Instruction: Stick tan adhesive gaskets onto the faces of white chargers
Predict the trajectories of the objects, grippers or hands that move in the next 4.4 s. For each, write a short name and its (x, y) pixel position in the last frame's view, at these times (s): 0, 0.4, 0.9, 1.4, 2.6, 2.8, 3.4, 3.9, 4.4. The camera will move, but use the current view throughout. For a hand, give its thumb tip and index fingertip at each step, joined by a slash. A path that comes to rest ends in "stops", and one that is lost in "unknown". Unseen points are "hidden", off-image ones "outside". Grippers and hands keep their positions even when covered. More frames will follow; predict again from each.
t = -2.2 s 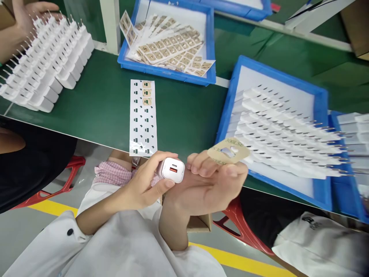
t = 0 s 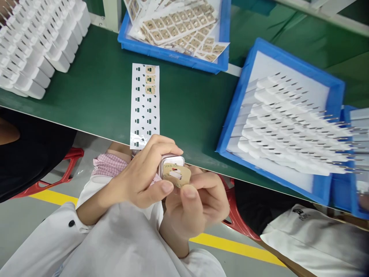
white USB charger: (171, 167) (170, 172) (164, 168) (164, 165) (161, 157) (159, 156) (156, 159) (157, 163) (160, 159)
tan adhesive gasket: (176, 175) (177, 184) (172, 175) (171, 171) (164, 159) (161, 157) (159, 161) (160, 165) (161, 161)
left hand: (180, 195)/(185, 158) (179, 201)/(182, 161) (172, 197)/(178, 160) (171, 191)/(177, 158) (164, 161)/(174, 153) (162, 157)/(173, 152) (153, 163)/(156, 143) (153, 178)/(161, 146) (142, 178)/(159, 140)
right hand: (185, 180)/(181, 193) (192, 196)/(187, 200) (182, 177)/(178, 194) (181, 173)/(176, 190) (161, 166)/(164, 173) (165, 162)/(179, 168) (166, 150)/(160, 161) (163, 145)/(168, 164) (149, 156)/(157, 155)

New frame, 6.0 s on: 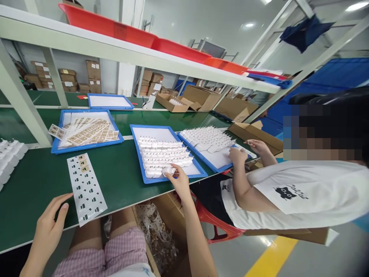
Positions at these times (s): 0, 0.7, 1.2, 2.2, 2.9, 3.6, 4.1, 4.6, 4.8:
white USB charger: hidden hidden hidden hidden outside (46, 215) (90, 236) (109, 228) (100, 234)
tan adhesive gasket: (85, 168) (85, 168) (84, 170) (83, 176) (78, 207) (94, 193) (96, 237) (119, 199) (114, 208)
white gasket backing sheet: (86, 187) (86, 189) (87, 194) (80, 200) (79, 194) stops
left hand: (68, 203)/(73, 195) (83, 176)/(86, 164) (82, 179)/(86, 168) (81, 180)/(85, 169) outside (48, 218)/(38, 201) (97, 251)/(98, 214) (117, 245)/(110, 211) (103, 247)/(109, 219)
right hand: (164, 170)/(169, 166) (113, 168)/(110, 169) (89, 176)/(85, 172) (86, 174)/(91, 178) (80, 208)/(88, 212) (92, 196)/(100, 207) (100, 233)/(108, 249) (120, 205)/(121, 222) (114, 211)/(120, 227)

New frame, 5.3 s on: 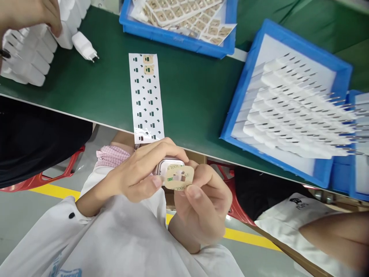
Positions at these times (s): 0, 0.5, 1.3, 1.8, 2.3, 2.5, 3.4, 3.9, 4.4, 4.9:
white USB charger: (169, 170) (169, 168) (172, 168) (171, 161) (166, 156) (167, 155) (178, 166) (194, 161) (316, 149) hidden
tan adhesive gasket: (179, 177) (175, 175) (176, 173) (172, 163) (166, 159) (167, 157) (179, 169) hidden hidden hidden
left hand: (177, 189)/(188, 168) (176, 184)/(188, 166) (181, 183)/(188, 167) (181, 166)/(183, 163) (153, 146)/(182, 154) (150, 158)/(176, 143) (190, 181)/(185, 156) (192, 157)/(205, 160) (134, 105)/(139, 107) (138, 56)/(136, 56)
right hand: (188, 180)/(190, 198) (183, 181)/(182, 196) (183, 176)/(185, 195) (173, 166)/(179, 181) (165, 157)/(166, 164) (172, 152)/(172, 167) (199, 152)/(180, 166) (204, 158)/(186, 144) (329, 139)/(311, 144) (336, 141)/(293, 144)

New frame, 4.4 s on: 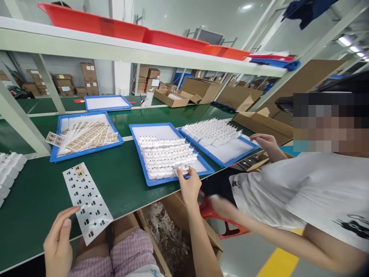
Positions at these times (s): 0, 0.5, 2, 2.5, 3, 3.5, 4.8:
tan adhesive gasket: (80, 173) (80, 173) hidden hidden (84, 180) (71, 180) (108, 234)
white gasket backing sheet: (86, 202) (89, 200) (91, 205) (90, 208) (89, 211) (84, 193) (84, 193)
left hand: (70, 216)/(79, 210) (69, 178)/(71, 174) (85, 179)/(87, 170) (85, 180)/(86, 170) (86, 182)/(86, 171) (13, 195)/(1, 188) (95, 256)/(98, 221)
right hand: (179, 166)/(184, 167) (180, 166)/(180, 170) (89, 172)/(89, 176) (88, 174)/(87, 178) (87, 173)/(88, 178) (68, 183)/(76, 185) (108, 229)/(117, 246)

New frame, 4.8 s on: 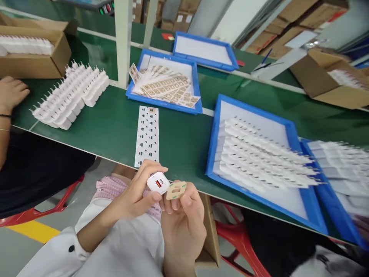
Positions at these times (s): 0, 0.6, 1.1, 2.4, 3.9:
white USB charger: (158, 183) (158, 189) (158, 192) (157, 189) (155, 181)
tan adhesive gasket: (176, 190) (168, 195) (162, 196) (159, 191) (154, 182)
left hand: (162, 198)/(166, 171) (166, 211)/(169, 181) (158, 205)/(170, 185) (159, 199)/(167, 184) (152, 199)/(164, 175)
right hand: (185, 190)/(181, 206) (177, 195)/(175, 212) (169, 197)/(170, 216) (165, 195)/(167, 209) (151, 172)/(162, 187)

